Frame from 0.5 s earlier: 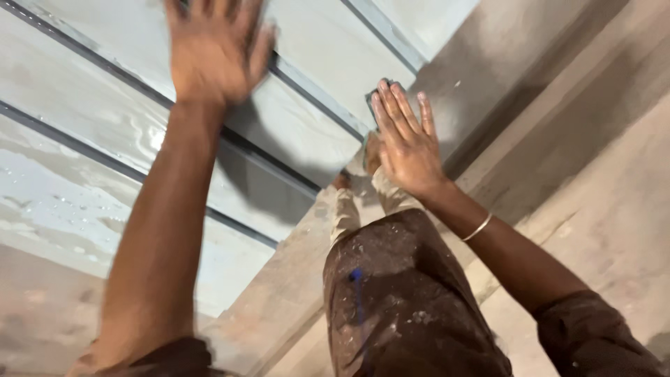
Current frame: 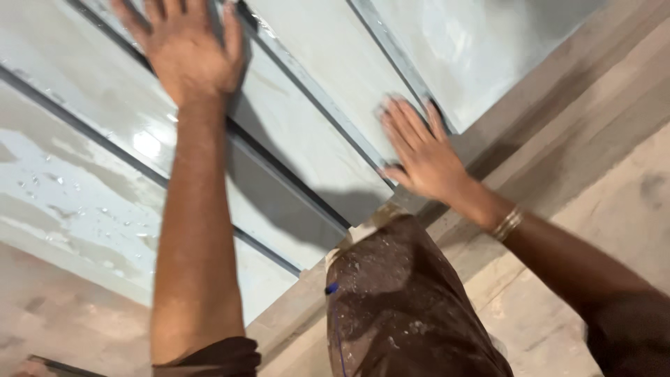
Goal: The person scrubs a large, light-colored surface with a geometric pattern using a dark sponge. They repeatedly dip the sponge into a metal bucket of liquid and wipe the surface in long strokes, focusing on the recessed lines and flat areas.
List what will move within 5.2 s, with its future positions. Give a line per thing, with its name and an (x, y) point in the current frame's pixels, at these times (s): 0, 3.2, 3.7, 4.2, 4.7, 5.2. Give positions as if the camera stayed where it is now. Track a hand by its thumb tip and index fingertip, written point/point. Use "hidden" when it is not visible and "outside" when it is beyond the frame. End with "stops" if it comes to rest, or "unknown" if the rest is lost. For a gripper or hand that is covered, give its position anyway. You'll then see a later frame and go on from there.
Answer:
dark sponge: (421, 124) hidden hidden (385, 132) (414, 169) (366, 196)
right hand: (362, 162)/(367, 98) outside outside (384, 137)/(351, 139) (415, 186)/(399, 181) (365, 216)/(357, 187)

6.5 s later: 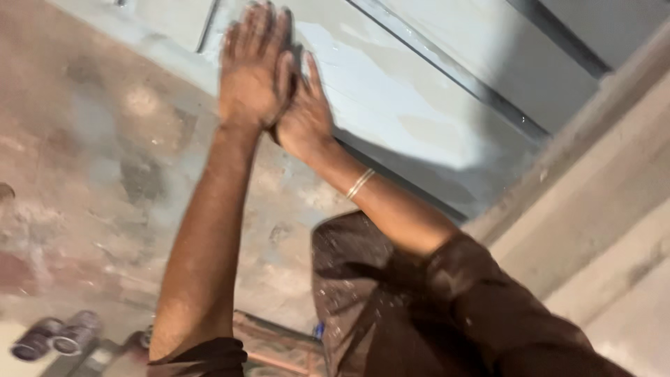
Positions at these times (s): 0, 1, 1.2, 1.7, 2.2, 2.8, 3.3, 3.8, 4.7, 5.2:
dark sponge: hidden hidden hidden outside hidden outside outside (216, 21) (311, 90) (280, 89)
left hand: (291, 60)/(279, 15) (218, 64)/(204, 13) (185, 67)/(191, 49) outside outside outside outside outside unknown
right hand: (283, 125)/(292, 76) (360, 132)/(411, 127) (239, 112)/(253, 69) outside unknown

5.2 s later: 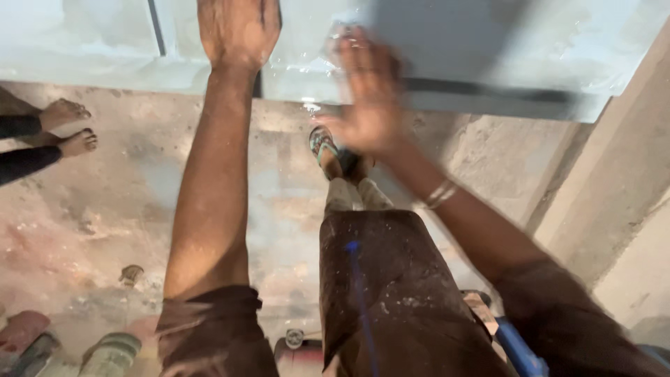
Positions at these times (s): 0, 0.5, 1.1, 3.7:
dark sponge: (361, 52) (472, 27) outside hidden
right hand: (322, 106)/(362, 25) (395, 63)/(456, 6) outside outside

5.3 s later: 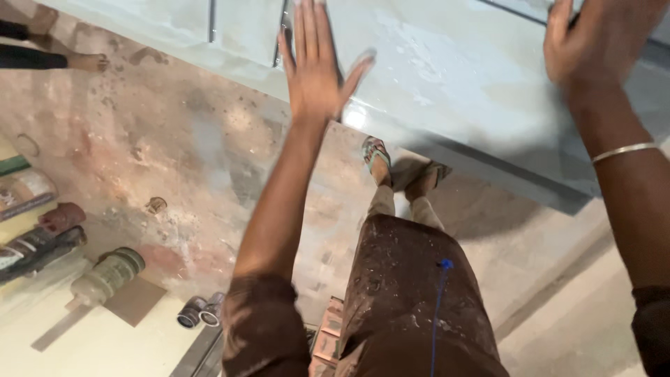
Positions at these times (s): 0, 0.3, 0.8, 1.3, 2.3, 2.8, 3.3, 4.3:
left hand: (370, 60)/(317, 9) (370, 20)/(333, 13) (370, 26)/(333, 6) (390, 33)/(333, 7) (387, 43)/(332, 57) (457, 32)/(399, 23) outside outside
right hand: (581, 10)/outside (574, 22)/(581, 27) (579, 21)/(593, 13) (569, 5)/outside outside outside outside outside

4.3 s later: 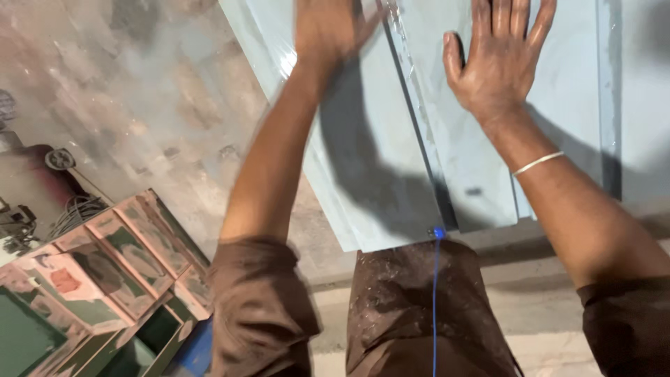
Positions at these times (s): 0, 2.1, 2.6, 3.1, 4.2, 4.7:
left hand: (399, 50)/outside (396, 191)/(357, 146) (383, 167)/(355, 123) (369, 149)/(343, 110) (334, 163)/(319, 138) (312, 168)/(301, 144)

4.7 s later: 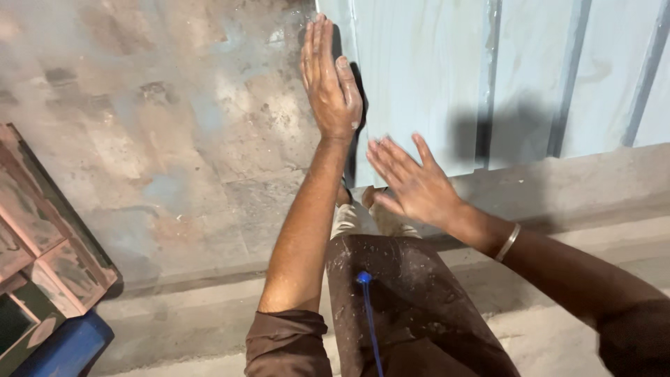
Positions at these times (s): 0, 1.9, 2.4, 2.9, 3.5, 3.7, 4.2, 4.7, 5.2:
left hand: (341, 56)/(329, 21) (385, 78)/(374, 85) unknown
right hand: (370, 182)/(363, 132) (387, 217)/(387, 160) (418, 172)/(428, 110) (415, 162)/(430, 102) (425, 165)/(429, 99) (419, 98)/(439, 49) (419, 133)/(427, 71) (424, 88)/(418, 32) (397, 34)/outside

